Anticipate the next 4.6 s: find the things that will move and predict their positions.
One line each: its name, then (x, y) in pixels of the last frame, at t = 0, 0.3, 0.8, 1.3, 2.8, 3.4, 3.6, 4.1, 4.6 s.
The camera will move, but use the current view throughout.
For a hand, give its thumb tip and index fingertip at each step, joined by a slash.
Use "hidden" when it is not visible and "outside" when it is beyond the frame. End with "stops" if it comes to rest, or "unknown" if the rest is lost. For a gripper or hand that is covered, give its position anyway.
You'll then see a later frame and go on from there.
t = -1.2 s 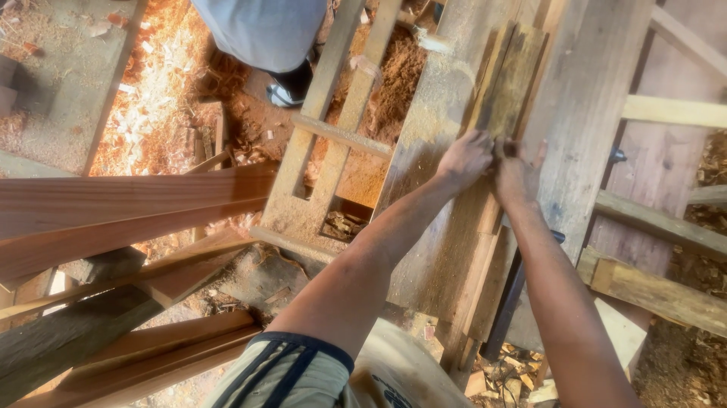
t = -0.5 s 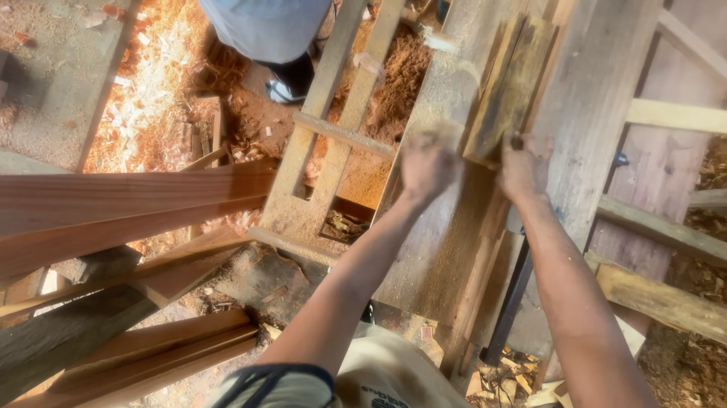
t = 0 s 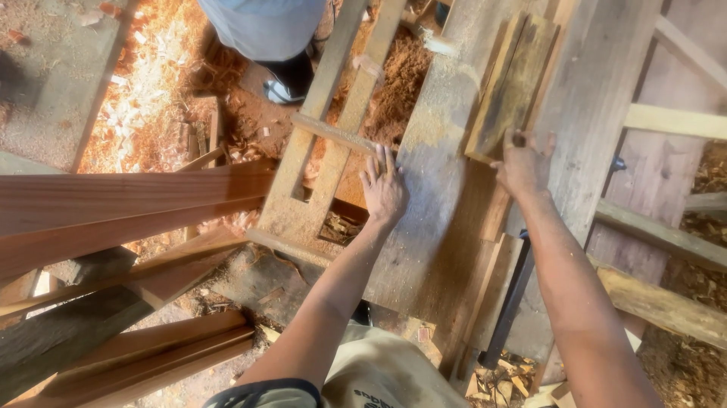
short weathered wooden board: (513, 88) (514, 85) (516, 78) (518, 73) (524, 76) (534, 56) (550, 18) outside outside
right hand: (498, 165)/(509, 133) (497, 162)/(511, 131) (498, 157)/(513, 125) (499, 151)/(514, 118) (502, 143)/(518, 106) (509, 124)/(526, 83) (521, 87)/(539, 47) (538, 34)/outside outside

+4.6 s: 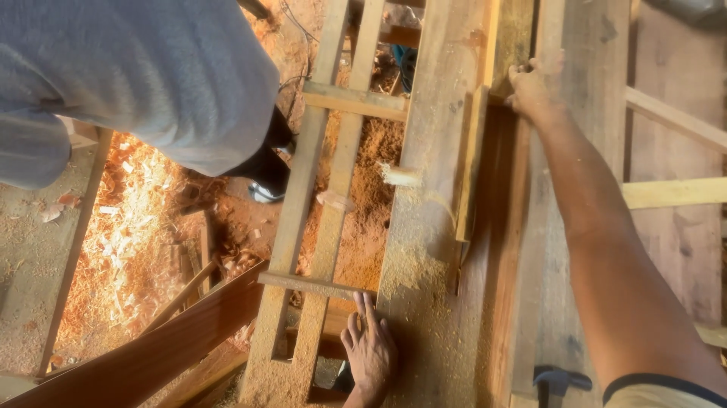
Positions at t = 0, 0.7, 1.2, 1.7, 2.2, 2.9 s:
short weathered wooden board: (511, 40) (508, 72) (627, 229) outside (440, 391) (444, 349)
left hand: (384, 322)/(363, 296) (384, 328)/(366, 300) (382, 330)/(361, 301) outside/(419, 389) (446, 388)/(418, 351) (446, 347)/(421, 315)
right hand: (509, 105)/(514, 88) (487, 52)/(526, 52) (642, 232)/(658, 198) outside outside outside/(451, 389)

